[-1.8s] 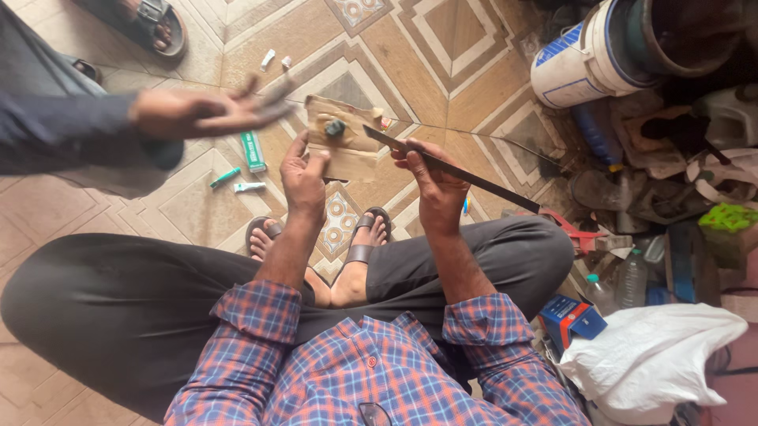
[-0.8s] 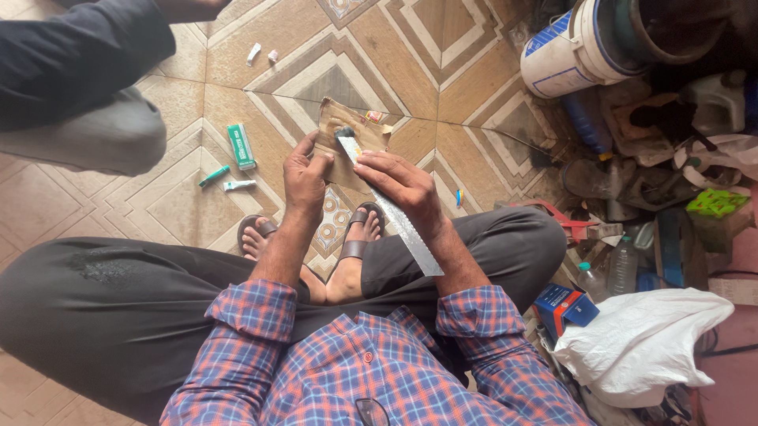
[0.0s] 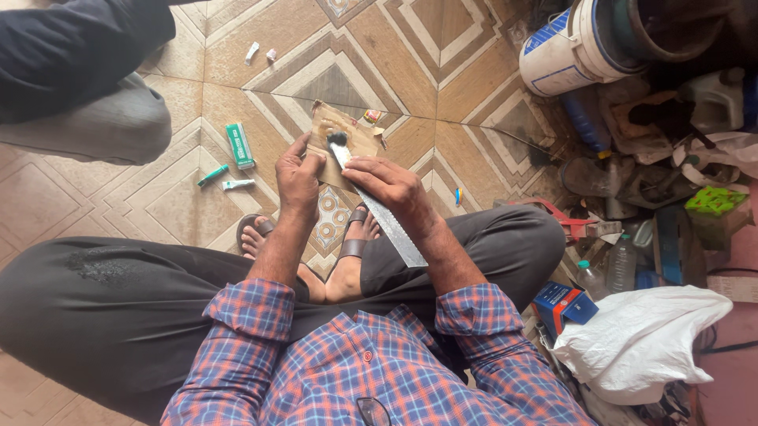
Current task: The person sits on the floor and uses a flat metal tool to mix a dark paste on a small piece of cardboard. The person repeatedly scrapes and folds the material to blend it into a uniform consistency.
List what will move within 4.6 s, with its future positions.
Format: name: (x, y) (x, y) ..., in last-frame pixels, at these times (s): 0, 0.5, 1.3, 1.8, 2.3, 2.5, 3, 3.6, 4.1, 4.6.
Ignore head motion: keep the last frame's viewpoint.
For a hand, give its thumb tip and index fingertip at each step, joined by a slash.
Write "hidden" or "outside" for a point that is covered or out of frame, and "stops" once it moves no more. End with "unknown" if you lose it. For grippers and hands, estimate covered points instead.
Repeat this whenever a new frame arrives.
flat metal saw blade: (379, 206) (411, 196) (378, 200) (420, 163) (394, 194) (392, 190) (394, 199) (410, 160) (374, 203) (427, 162)
left hand: (320, 155)/(320, 128) (324, 156)/(327, 131) (322, 158)/(326, 132) (324, 154)/(333, 133) (329, 156)/(338, 135) (330, 158)/(334, 133) (325, 153)/(331, 130) stops
right hand: (358, 189)/(347, 172) (372, 171)/(370, 160) (361, 185)/(347, 168) (378, 154)/(377, 142) (366, 163)/(363, 151) (365, 159)/(360, 144) (370, 170)/(365, 156) (372, 150)/(369, 138) (361, 182)/(348, 159) (384, 144)/(387, 128)

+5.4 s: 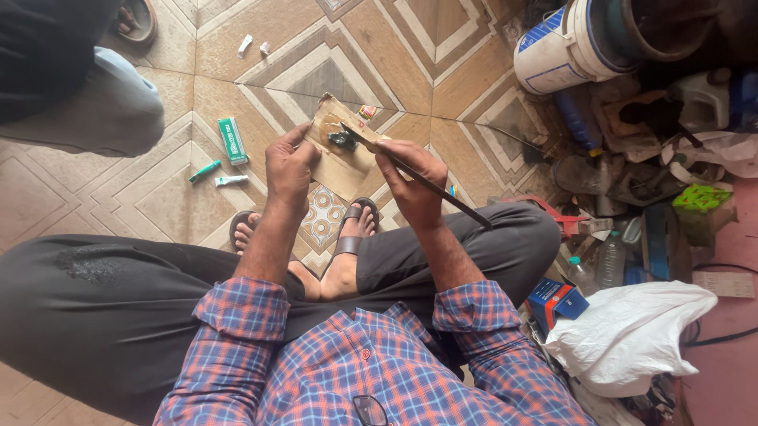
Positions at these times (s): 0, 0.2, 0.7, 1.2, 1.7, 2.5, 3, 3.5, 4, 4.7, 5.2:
flat metal saw blade: (416, 175) (394, 180) (388, 179) (386, 184) (387, 188) (387, 190) (403, 174) (405, 179) (389, 198) (414, 166) (396, 157)
left hand: (313, 143)/(317, 122) (325, 154)/(325, 128) (336, 153)/(338, 126) (338, 158)/(343, 131) (338, 160)/(346, 138) (335, 163)/(343, 138) (335, 163)/(343, 139) (333, 163)/(344, 139) (335, 165)/(343, 142) (335, 166)/(345, 144) (329, 164)/(336, 139)
right hand: (377, 155)/(380, 142) (366, 158)/(370, 144) (356, 154)/(356, 143) (356, 155)/(356, 142) (356, 160)/(352, 148) (358, 163)/(354, 151) (367, 157)/(364, 148) (365, 162)/(364, 151) (359, 168)/(352, 155) (374, 150)/(374, 139) (355, 148)/(357, 136)

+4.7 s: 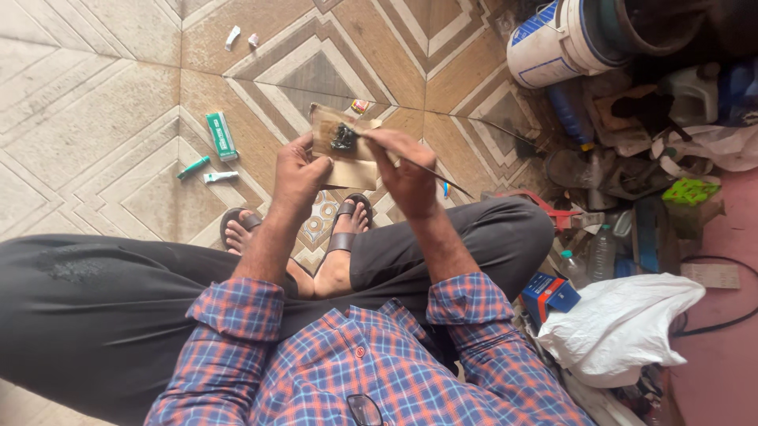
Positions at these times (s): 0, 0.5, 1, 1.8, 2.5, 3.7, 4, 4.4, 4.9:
small brown cardboard piece: (345, 147) (339, 146) (290, 149) (295, 150) stops
flat metal saw blade: (409, 161) (390, 152) (326, 142) (318, 163) (316, 163) (317, 170) (323, 172) (314, 144) (323, 175)
left hand: (328, 161)/(338, 138) (321, 159)/(328, 133) (278, 157)/(270, 127) (285, 175)/(273, 137) stops
right hand: (368, 144)/(369, 133) (348, 142)/(351, 130) (318, 144)/(315, 134) (309, 160)/(294, 150) (307, 157)/(288, 147) (310, 163)/(298, 150) (316, 161)/(299, 152) (310, 145)/(307, 134) (314, 160)/(298, 150)

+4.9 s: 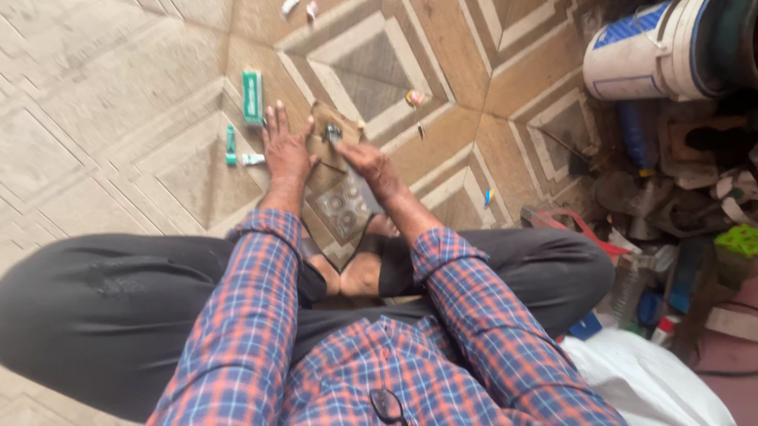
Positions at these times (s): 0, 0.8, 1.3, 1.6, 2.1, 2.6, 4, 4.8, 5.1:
flat metal saw blade: (358, 173) (356, 165) (353, 161) (356, 164) (354, 159) (352, 165) (350, 174) (352, 164) (357, 147)

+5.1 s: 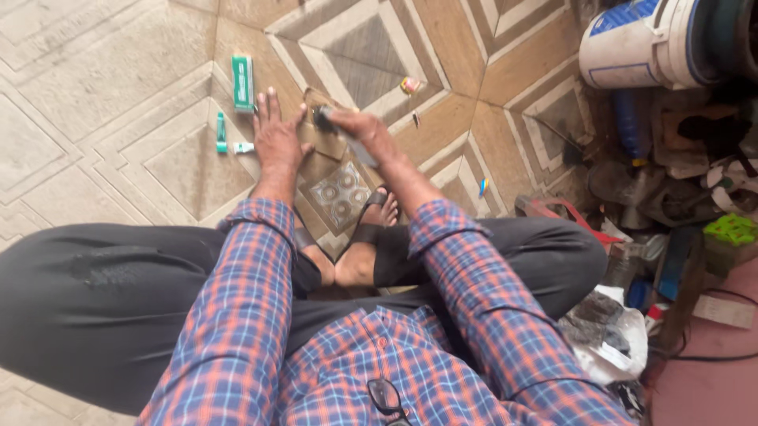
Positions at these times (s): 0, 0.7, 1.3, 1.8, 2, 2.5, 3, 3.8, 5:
flat metal saw blade: (351, 141) (354, 157) (341, 152) (348, 160) (357, 147) (351, 149) (334, 157) (356, 147) (356, 156)
right hand: (341, 134)/(329, 123) (343, 143)/(333, 133) (339, 137)/(331, 133) (345, 145)/(328, 132) (346, 136)/(332, 125) (345, 140)/(329, 125) (341, 146)/(324, 130) (350, 145)/(332, 124) (354, 146)/(340, 130)

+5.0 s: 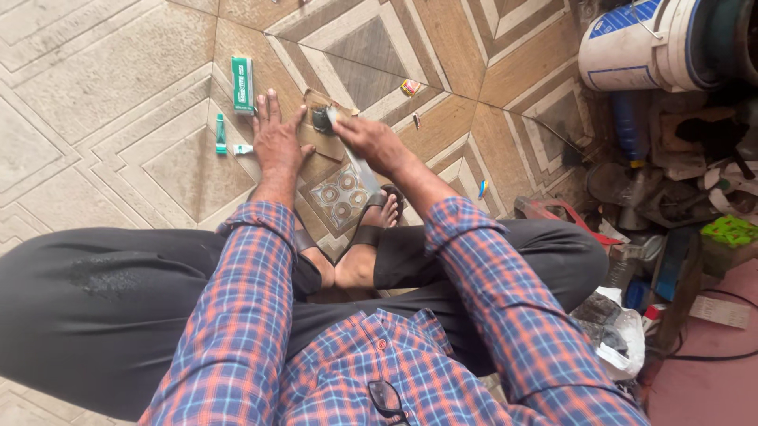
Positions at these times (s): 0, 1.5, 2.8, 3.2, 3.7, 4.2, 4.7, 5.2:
flat metal saw blade: (354, 154) (352, 168) (342, 166) (338, 163) (347, 148) (358, 135) (355, 158) (352, 142)
right hand: (352, 144)/(337, 127) (343, 156)/(327, 142) (344, 160)/(326, 145) (337, 156)/(321, 142) (342, 142)/(327, 132) (337, 133)/(335, 125) (352, 141)/(334, 129) (345, 131)/(334, 117)

